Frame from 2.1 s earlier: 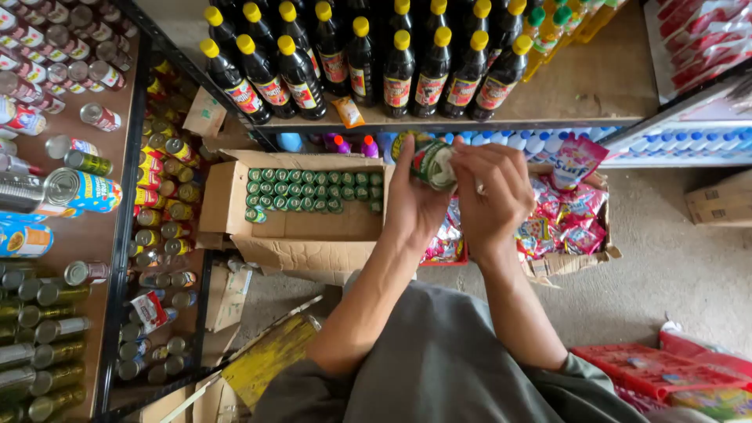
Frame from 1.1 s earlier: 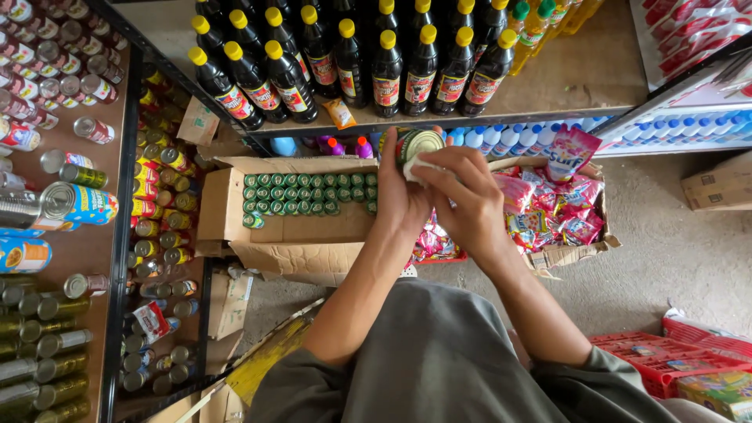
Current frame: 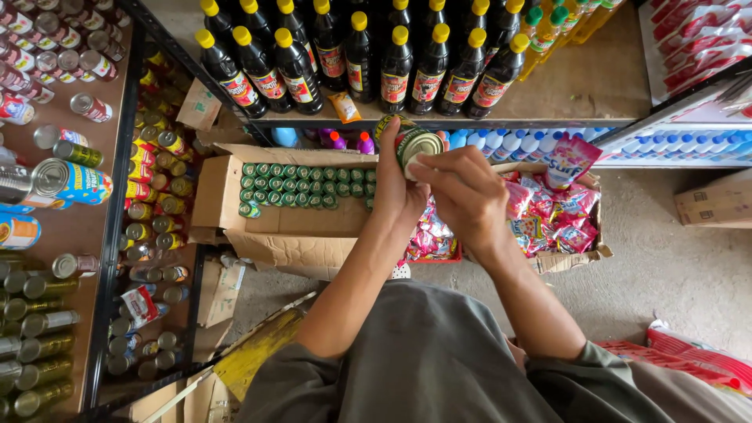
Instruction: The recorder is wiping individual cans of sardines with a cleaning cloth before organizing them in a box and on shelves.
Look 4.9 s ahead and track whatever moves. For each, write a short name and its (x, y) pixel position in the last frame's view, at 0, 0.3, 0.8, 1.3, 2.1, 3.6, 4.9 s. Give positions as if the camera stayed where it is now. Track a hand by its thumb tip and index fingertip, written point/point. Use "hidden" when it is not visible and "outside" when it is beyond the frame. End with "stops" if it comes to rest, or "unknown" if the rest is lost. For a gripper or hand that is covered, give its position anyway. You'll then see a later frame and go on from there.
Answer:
green Mega sardine can: (415, 149) (413, 150) (417, 145) (410, 157) (405, 156) (407, 157) (398, 141)
small white cleaning cloth: (415, 169) (414, 164) (405, 167) (413, 156) (410, 164) (413, 154) (413, 182)
left hand: (397, 122)/(422, 133) (396, 122)/(420, 132) (399, 124)/(428, 134) (391, 132)/(415, 141) (389, 127)/(413, 141) (391, 131)/(413, 141) (394, 128)/(402, 127)
right hand: (431, 162)/(409, 174) (428, 155)/(413, 169) (418, 158)/(403, 169) (431, 145)/(414, 159) (426, 155)/(410, 170) (423, 148)/(411, 156) (419, 177)/(413, 182)

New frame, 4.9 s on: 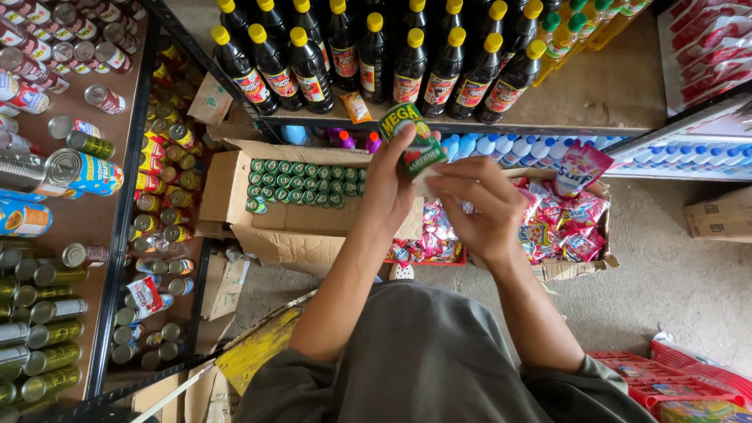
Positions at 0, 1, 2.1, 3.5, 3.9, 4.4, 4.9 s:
green Mega sardine can: (412, 140) (366, 160) (348, 207) hidden hidden hidden hidden
small white cleaning cloth: (428, 183) (397, 180) (357, 225) (365, 80) outside outside outside
left hand: (410, 126)/(417, 126) (383, 144)/(358, 131) (352, 216)/(347, 197) (357, 85)/(356, 73) outside outside outside
right hand: (434, 178)/(428, 183) (385, 186)/(389, 173) (351, 215)/(348, 212) (365, 81)/(353, 64) outside outside outside

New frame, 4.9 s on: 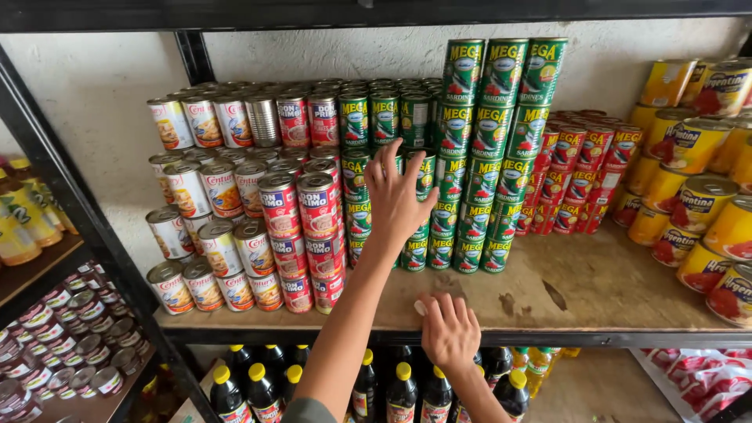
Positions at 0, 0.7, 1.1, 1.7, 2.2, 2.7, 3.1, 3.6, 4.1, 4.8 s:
green Mega sardine can: (419, 172) (416, 380) outside outside outside outside outside outside outside outside
small white cleaning cloth: (421, 307) (443, 351) outside outside outside outside outside outside outside outside
left hand: (434, 185)/(421, 156) (426, 390)/(387, 346) outside outside outside outside outside outside outside outside
right hand: (429, 309)/(421, 299) (441, 360)/(441, 338) outside outside outside outside outside outside outside outside

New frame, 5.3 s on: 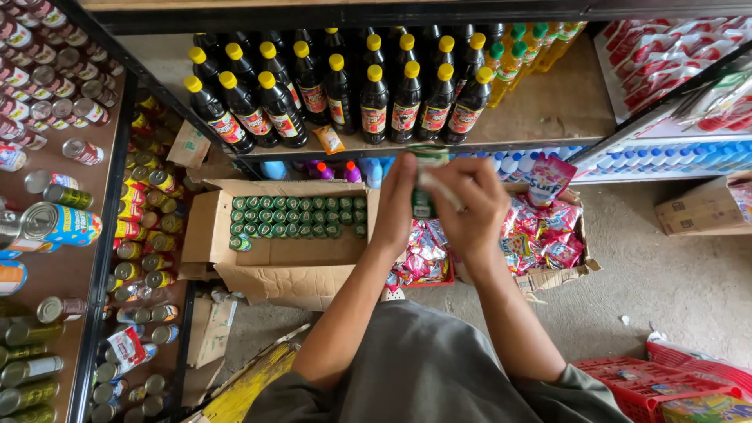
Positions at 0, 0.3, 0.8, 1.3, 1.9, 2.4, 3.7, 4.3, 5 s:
green Mega sardine can: (427, 182) (419, 184) (422, 184) (419, 187) (397, 166) (386, 170) (397, 172) (399, 175) (406, 180)
small white cleaning cloth: (439, 187) (442, 171) (441, 165) (439, 169) (410, 211) (401, 211) (415, 208) (410, 197) (422, 163)
left hand: (410, 159)/(423, 149) (410, 160)/(419, 146) (408, 157)/(420, 147) (409, 155)/(421, 142) (376, 150)/(388, 145) (373, 148)/(387, 135) (396, 149)/(398, 141) (383, 150)/(385, 140) (390, 156)/(405, 149)
right hand: (429, 177)/(431, 173) (427, 160)/(431, 154) (426, 153)/(429, 145) (425, 159)/(427, 151) (394, 202)/(394, 195) (388, 204)/(386, 199) (400, 200)/(399, 194) (400, 186)/(395, 183) (405, 154)/(411, 151)

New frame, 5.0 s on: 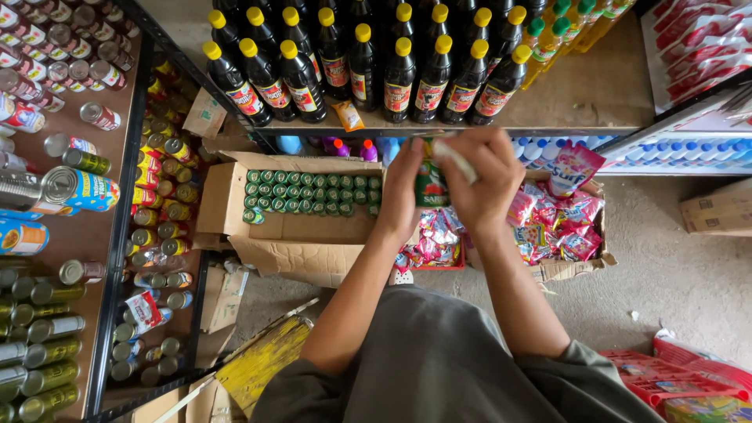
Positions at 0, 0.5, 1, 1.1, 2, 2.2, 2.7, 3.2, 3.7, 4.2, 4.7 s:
green Mega sardine can: (431, 173) (430, 177) (423, 176) (410, 163) (415, 170) (413, 165) (421, 171) (423, 174) (423, 169) (435, 165) (429, 170)
small white cleaning cloth: (452, 157) (451, 168) (444, 175) (428, 208) (436, 184) (430, 194) (436, 189) (444, 170) (450, 160) (462, 148) (451, 161)
left hand: (417, 147)/(432, 140) (425, 148)/(447, 143) (421, 149)/(438, 138) (404, 137)/(415, 128) (405, 145)/(418, 137) (407, 142)/(413, 132) (407, 149)/(409, 134) (409, 150)/(430, 147) (416, 143)/(424, 132) (429, 135)/(436, 122) (425, 144)/(434, 131)
right hand: (435, 147)/(442, 143) (436, 157)/(443, 153) (429, 164)/(434, 160) (412, 198)/(411, 195) (421, 175)/(424, 168) (415, 190)/(418, 182) (422, 179)/(424, 173) (430, 161)/(433, 156) (435, 150)/(437, 146) (446, 136)/(450, 129) (437, 149)/(440, 143)

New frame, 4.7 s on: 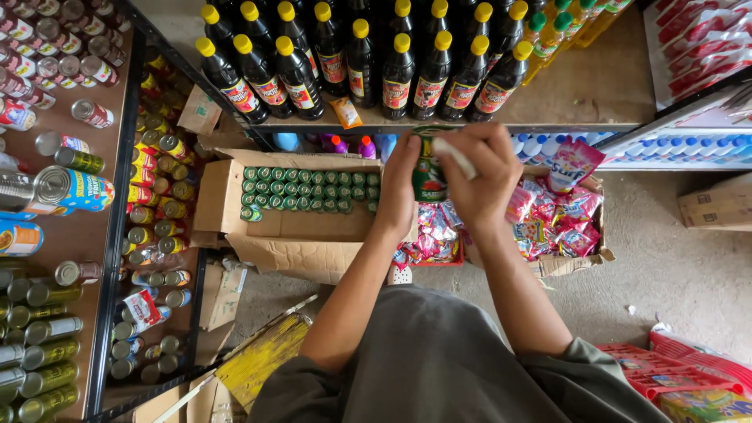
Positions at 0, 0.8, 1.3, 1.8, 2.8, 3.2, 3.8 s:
green Mega sardine can: (430, 165) (422, 166) (431, 169) (421, 170) (411, 151) (403, 155) (405, 159)
small white cleaning cloth: (452, 156) (448, 162) (454, 153) (447, 159) (426, 190) (418, 200) (418, 209)
left hand: (425, 139)/(435, 124) (407, 140)/(415, 118) (414, 150)/(419, 132) (402, 149)/(420, 143) (400, 127)/(415, 114) (397, 134)/(397, 128) (386, 135)/(413, 134)
right hand: (438, 144)/(441, 138) (431, 150)/(433, 144) (440, 141)/(441, 133) (429, 149)/(433, 147) (412, 182)/(409, 173) (407, 187)/(402, 177) (406, 200)/(400, 192)

